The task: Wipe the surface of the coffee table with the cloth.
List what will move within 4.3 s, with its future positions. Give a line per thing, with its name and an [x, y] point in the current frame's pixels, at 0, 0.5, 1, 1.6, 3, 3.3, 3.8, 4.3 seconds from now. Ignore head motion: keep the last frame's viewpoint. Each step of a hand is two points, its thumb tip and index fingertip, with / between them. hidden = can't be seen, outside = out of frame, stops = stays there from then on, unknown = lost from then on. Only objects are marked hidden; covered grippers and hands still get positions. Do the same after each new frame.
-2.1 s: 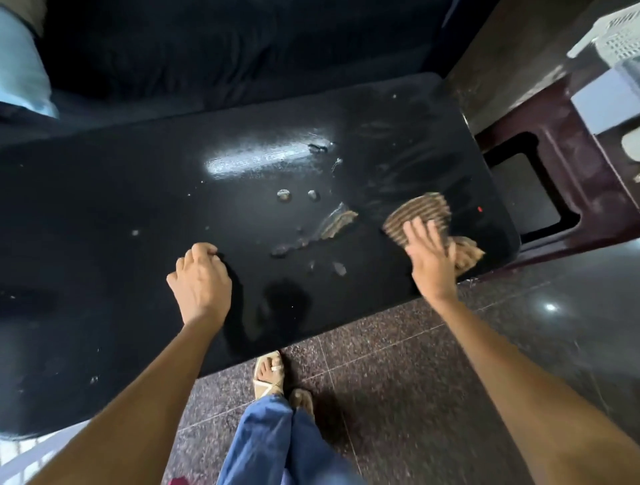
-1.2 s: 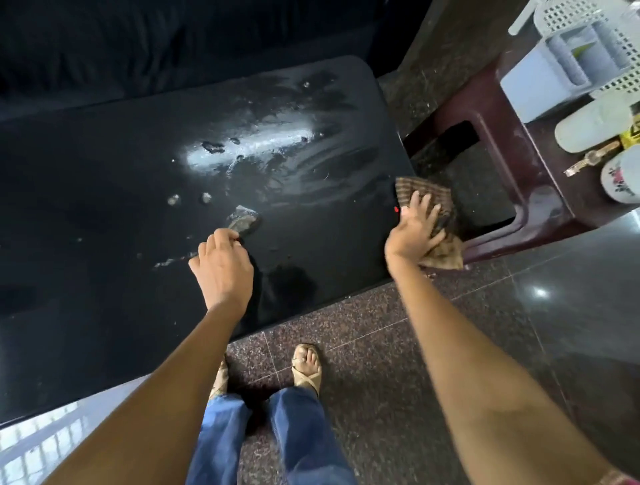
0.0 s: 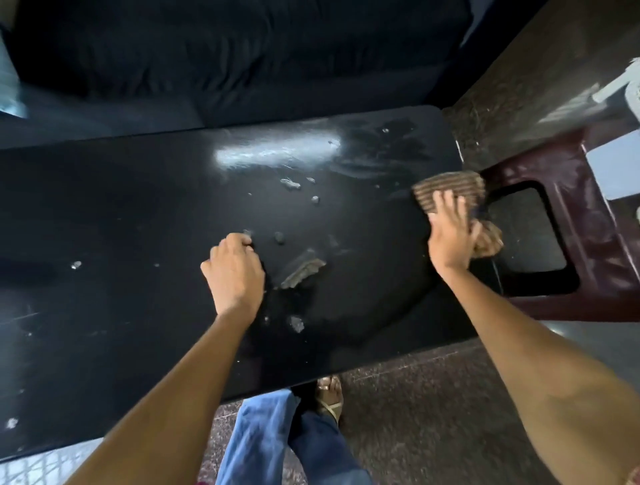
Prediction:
brown checked cloth: [460, 208] [436, 194] [389, 181] [345, 150] [241, 145] [356, 138] [100, 163] [274, 163]
left hand: [242, 248]/[244, 242] [257, 220]/[259, 217] [275, 208]/[274, 204] [269, 176]/[268, 174] [194, 177]/[196, 175] [161, 188]/[166, 186] [17, 217]/[30, 212] [20, 225]/[35, 219]
right hand: [431, 217]/[435, 196] [415, 214]/[410, 195] [380, 212]/[366, 192] [338, 181]/[319, 162] [211, 166]/[204, 142] [333, 154]/[330, 133] [62, 186]/[54, 155] [251, 179]/[250, 156]

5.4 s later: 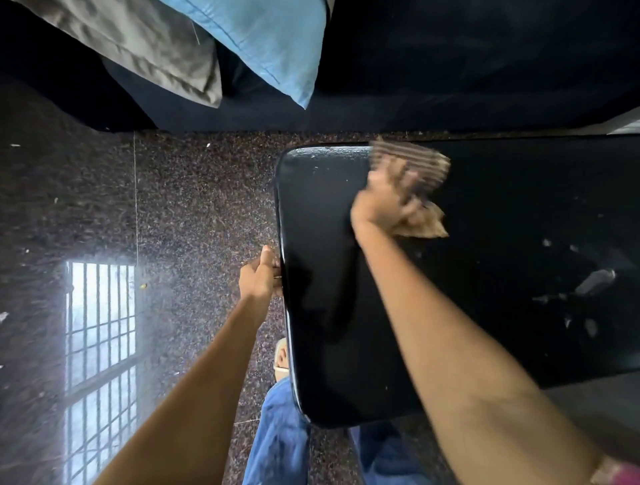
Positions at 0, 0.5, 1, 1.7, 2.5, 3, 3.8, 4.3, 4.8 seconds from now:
brown checked cloth: [412, 187] [451, 215] [357, 289] [420, 340] [582, 297] [584, 258] outside outside outside
left hand: [269, 246]/[281, 266] [272, 270]/[281, 284] [272, 323]/[276, 333] [268, 385]/[281, 375] [438, 328]/[418, 314] [548, 280]/[530, 266] [633, 260]/[609, 223] [629, 260]/[607, 224] outside/[631, 220]
right hand: [374, 184]/[390, 155] [423, 227]/[422, 202] [350, 329]/[330, 306] [408, 375]/[389, 350] [556, 318]/[546, 293] [561, 281]/[553, 255] outside outside outside

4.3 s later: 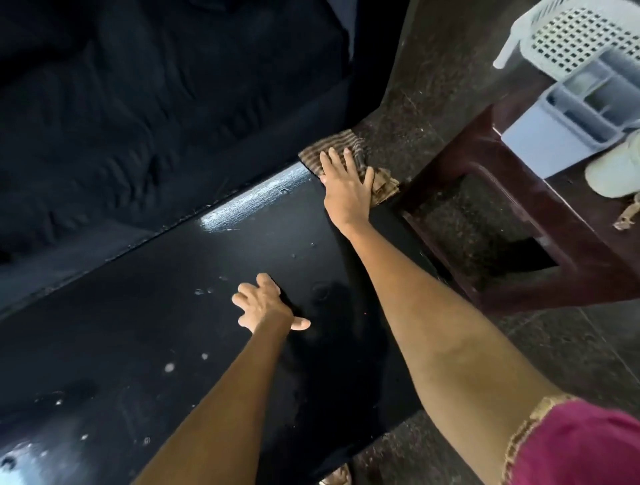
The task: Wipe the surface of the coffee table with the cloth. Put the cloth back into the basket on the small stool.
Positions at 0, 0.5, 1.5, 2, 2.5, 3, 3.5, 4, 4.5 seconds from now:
brown checked cloth: [346, 166] [360, 258] hidden [631, 274] [621, 126] outside outside outside outside
right hand: [327, 176]/[325, 151] [342, 273]/[330, 257] unknown

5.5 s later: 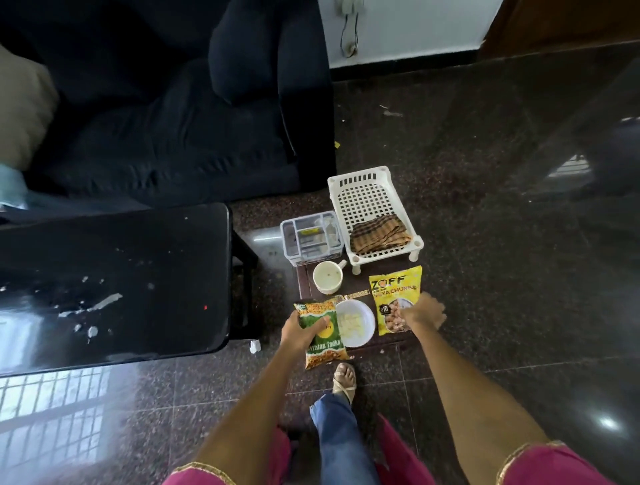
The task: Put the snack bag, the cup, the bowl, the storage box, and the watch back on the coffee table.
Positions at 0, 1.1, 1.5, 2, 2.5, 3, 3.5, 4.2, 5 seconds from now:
green snack bag: [322, 331] [98, 424] [122, 331] [147, 314] [152, 314] [157, 314] [154, 321] stops
yellow snack bag: [397, 299] [170, 357] [180, 309] [187, 309] [194, 311] stops
white cup: [328, 277] [328, 277] [328, 277] [328, 277] [328, 277] [328, 277] [328, 277] [328, 277] [312, 296]
white bowl: [353, 323] [353, 323] [353, 323] [353, 323] [353, 323] [353, 323] [353, 323] [349, 321] [335, 345]
left hand: [328, 320]/[314, 318] [99, 406]/[93, 411] [120, 317]/[111, 320] [166, 322]/[151, 294] [159, 327]/[150, 299] [164, 329]/[155, 300] [149, 330]/[161, 304] [291, 308]/[292, 290] [309, 312]/[308, 278]
right hand: [397, 311]/[419, 303] [160, 362]/[180, 353] [171, 320]/[197, 302] [154, 318]/[184, 297] [169, 319]/[191, 295] [169, 320]/[189, 292] [183, 315]/[197, 286] [362, 323]/[374, 313] [355, 344]/[358, 339]

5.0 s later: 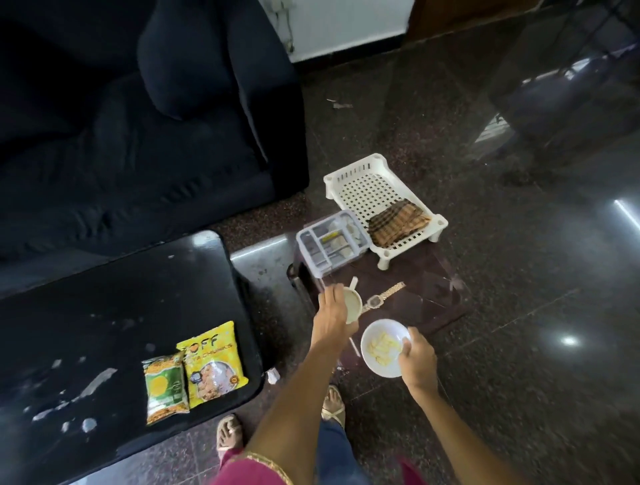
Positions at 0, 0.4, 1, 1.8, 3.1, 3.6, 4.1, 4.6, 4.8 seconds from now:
white cup: [347, 304] [190, 327] [125, 290] [118, 283] [123, 291] stops
white bowl: [386, 348] [256, 337] [182, 274] [176, 273] stops
grey compartment storage box: [333, 243] [333, 243] [333, 243] [333, 243] [319, 248] [134, 359] outside outside outside
rose gold wristwatch: [375, 301] [375, 301] [375, 301] [375, 301] [365, 299] [250, 350] outside outside hidden
left hand: [354, 322]/[340, 286] [198, 337]/[171, 320] [129, 289]/[96, 288] [138, 279]/[100, 271] [298, 267]/[294, 280] [106, 402]/[116, 420] outside outside outside
right hand: [406, 340]/[406, 333] [273, 328]/[274, 322] [200, 270]/[205, 265] [197, 255]/[210, 251] [371, 305]/[373, 293] [247, 360]/[249, 347] outside outside outside

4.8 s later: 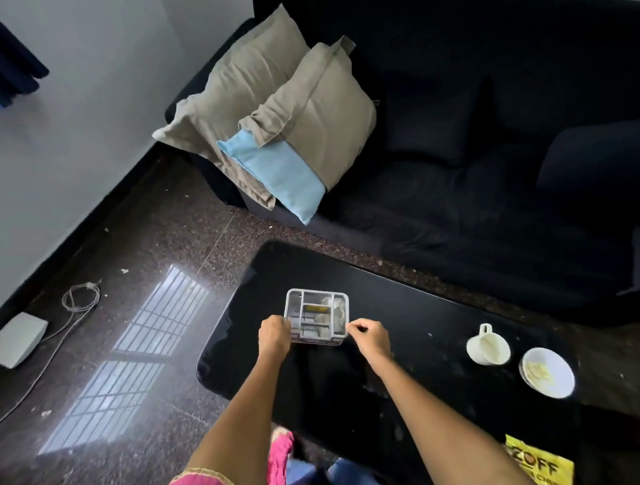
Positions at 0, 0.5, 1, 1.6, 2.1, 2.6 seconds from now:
grey compartment storage box: [316, 316] [278, 273] stops
left hand: [284, 325]/[285, 339] [249, 275]/[248, 283] [249, 270]/[247, 281] [266, 333]/[263, 338] [256, 331]/[254, 325] [244, 334]/[244, 328]
right hand: [348, 327]/[345, 333] [299, 286]/[299, 288] [296, 283]/[298, 283] [276, 353]/[284, 331] [273, 342]/[280, 346] [290, 344]/[286, 345]

